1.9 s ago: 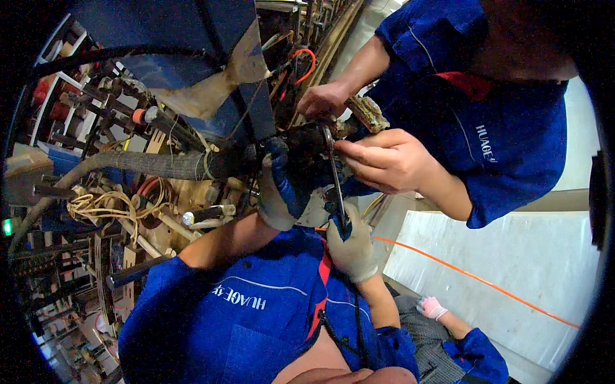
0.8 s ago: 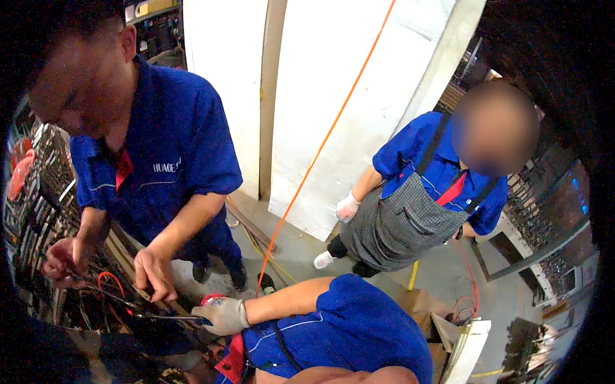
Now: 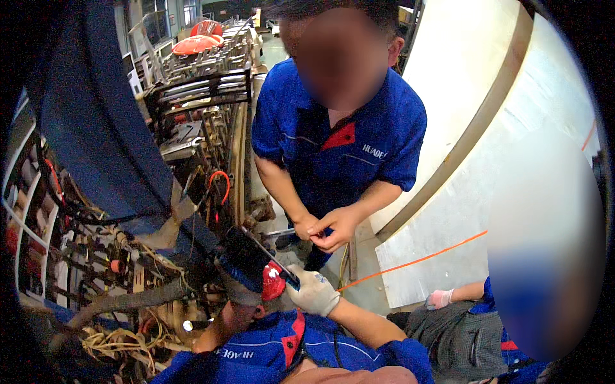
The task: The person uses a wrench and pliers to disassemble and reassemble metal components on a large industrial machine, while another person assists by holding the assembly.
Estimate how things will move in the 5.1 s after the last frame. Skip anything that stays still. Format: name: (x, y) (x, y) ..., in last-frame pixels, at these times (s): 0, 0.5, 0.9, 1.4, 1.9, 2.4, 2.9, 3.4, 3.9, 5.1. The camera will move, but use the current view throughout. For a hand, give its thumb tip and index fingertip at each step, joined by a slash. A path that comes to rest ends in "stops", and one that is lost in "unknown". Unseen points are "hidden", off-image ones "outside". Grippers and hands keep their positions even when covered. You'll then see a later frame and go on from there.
steel wrench: (270, 256) (279, 253) (282, 252) (283, 249) (285, 249) (284, 249) (285, 249) (288, 249) (296, 244) (297, 257)
right hand: (287, 281)/(288, 268) (295, 280)/(295, 269) (297, 281)/(295, 271) (300, 281)/(298, 271) (300, 282)/(298, 271) (299, 282)/(298, 272) (298, 283)/(297, 273) (299, 283)/(298, 271) (307, 275)/(305, 264) (304, 285)/(305, 276)

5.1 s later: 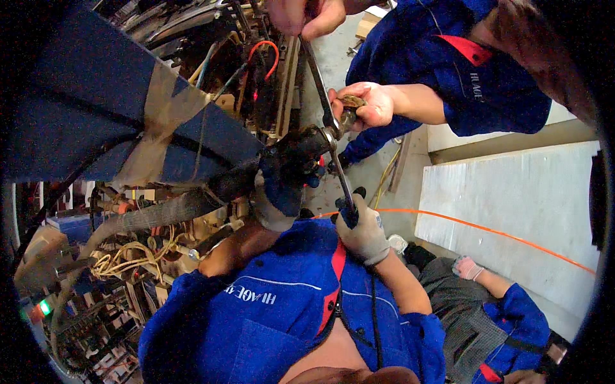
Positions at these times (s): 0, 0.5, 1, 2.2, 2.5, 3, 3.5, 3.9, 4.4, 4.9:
steel wrench: (340, 175) (334, 169) (326, 162) (329, 170) (320, 163) (306, 167) (332, 171) (329, 174) (321, 165) (320, 164)
grey hose with black end connector: (281, 161) (280, 158) (270, 155) (275, 161) (267, 157) (270, 160) (279, 165) (274, 161) (265, 154) (266, 144)
left hand: (264, 158)/(297, 139) (261, 158)/(293, 139) (254, 158)/(285, 138) (260, 162)/(288, 142) (254, 161)/(281, 140) (256, 165)/(281, 142) (298, 184)/(285, 148) (279, 166)/(274, 146) (281, 168)/(260, 136) (277, 162)/(254, 132)
right hand: (340, 214)/(344, 202) (336, 210)/(339, 199) (334, 203)/(338, 186) (336, 210)/(344, 194) (333, 206)/(340, 192) (324, 212)/(333, 199) (334, 213)/(340, 203) (332, 213)/(338, 202) (328, 205)/(335, 193) (327, 200)/(335, 186)

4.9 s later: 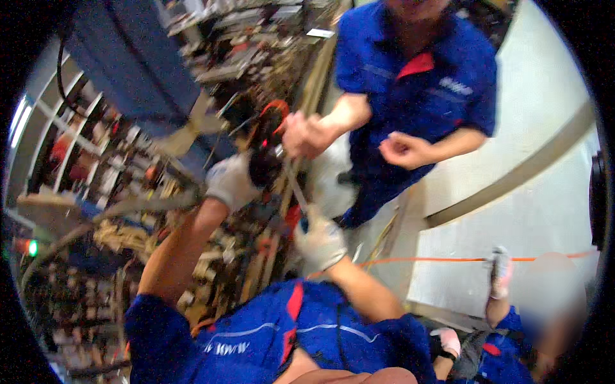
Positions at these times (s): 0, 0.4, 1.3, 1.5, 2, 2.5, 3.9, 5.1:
steel wrench: (297, 191) (287, 165) (297, 168) (296, 166) (310, 165) (296, 167) (312, 181) (298, 182)
grey hose with black end connector: (258, 168) (252, 149) (262, 155) (261, 154) (266, 145) (262, 165) (268, 166) (254, 172)
left hand: (263, 183)/(250, 159) (260, 177)/(245, 156) (267, 178)/(258, 152) (268, 176)/(259, 152) (272, 166)/(261, 138) (265, 179)/(253, 146) (262, 179)/(265, 154) (253, 187)/(251, 164)
right hand: (300, 221)/(307, 212) (294, 206)/(303, 200) (302, 203)/(309, 192) (302, 201)/(309, 191) (310, 187)/(316, 179) (307, 206)/(312, 199) (316, 207)/(321, 203) (309, 214)/(313, 207)

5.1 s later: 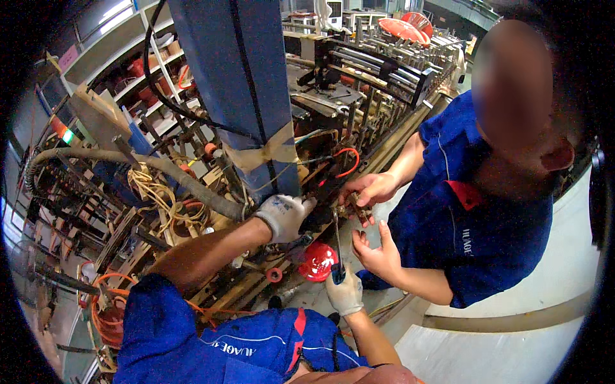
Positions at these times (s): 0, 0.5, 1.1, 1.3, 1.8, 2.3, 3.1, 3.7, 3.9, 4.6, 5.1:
steel wrench: (337, 240) (335, 243) (333, 245) (346, 240) (342, 239) (350, 244) (362, 244) hidden hidden hidden hidden
grey hose with black end connector: (306, 215) (306, 219) (280, 228) stops
left hand: (297, 226)/(306, 203) (299, 235)/(306, 204) (219, 313)/(163, 272) (261, 304)/(236, 270) (232, 269)/(223, 245) (209, 246)/(202, 224) (174, 91)/(168, 93) (195, 78)/(194, 79) (195, 87)/(197, 91) (193, 84)/(190, 87) (193, 86)/(191, 84)
right hand: (331, 272)/(337, 268) (328, 276)/(335, 271) (325, 278)/(331, 272) (338, 275)/(342, 269) (349, 245)/(356, 236) (395, 213)/(375, 219) (390, 196)/(376, 196) (381, 231)/(374, 227) (370, 232)/(362, 230) (362, 221)/(355, 219) (368, 218)/(361, 216)

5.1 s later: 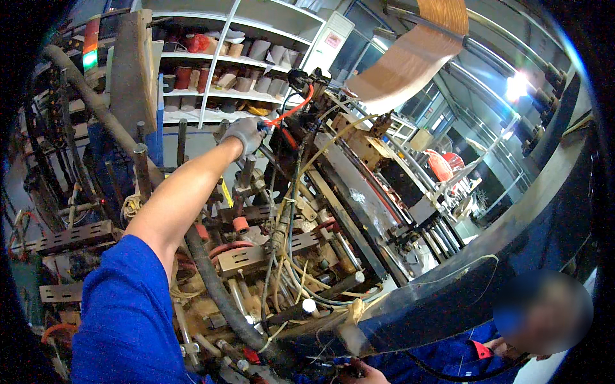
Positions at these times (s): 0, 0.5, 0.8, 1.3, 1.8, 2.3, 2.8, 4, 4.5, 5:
steel wrench: hidden hidden hidden hidden (348, 379) (331, 378) outside outside outside (335, 382)
grey hose with black end connector: (293, 363) (293, 363) (293, 363) (293, 363) (293, 363) (293, 363) (293, 363) (325, 360) stops
left hand: (263, 134)/(260, 127) (277, 133)/(272, 125) (347, 199)/(342, 179) (357, 211)/(356, 203) (323, 255)/(334, 234) (210, 300)/(232, 276) (243, 324)/(235, 292) (322, 372)/(331, 352) (321, 371)/(330, 356) (323, 368)/(335, 354)
right hand: (360, 353)/(356, 351) (366, 354)/(362, 353) (366, 350)/(360, 351) (355, 360)/(356, 359) (342, 374)/(347, 372) outside outside outside outside outside

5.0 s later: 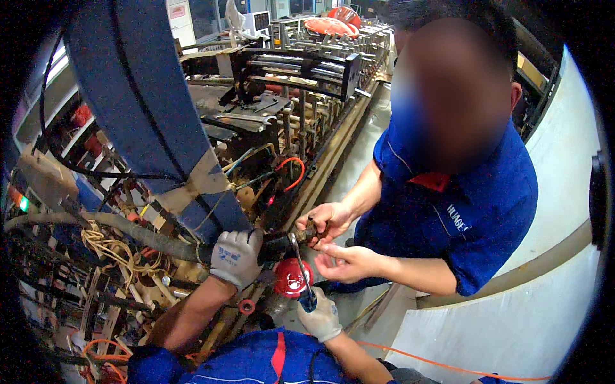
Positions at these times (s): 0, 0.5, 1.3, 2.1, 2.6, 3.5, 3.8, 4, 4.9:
steel wrench: (302, 268) (298, 264) (293, 267) hidden hidden hidden hidden hidden (309, 292)
grey hose with black end connector: (261, 249) (259, 243) (253, 246) (262, 235) (262, 235) (262, 235) (262, 235) (262, 235) (256, 241)
left hand: (258, 256)/(257, 235) (260, 256)/(250, 233) (261, 256)/(251, 248) (199, 316)/(176, 291) (161, 321)/(136, 307) (169, 314)/(146, 305) (171, 312)/(148, 302) (172, 323)/(147, 316) (260, 255)/(250, 233)
right hand: (299, 301)/(308, 294) (296, 296)/(303, 288) (293, 303)/(303, 291) (268, 249)/(267, 245) (278, 243)/(281, 236) (272, 247)/(281, 237) (297, 257)/(309, 245) (330, 284)/(340, 277) (299, 298)/(308, 293)

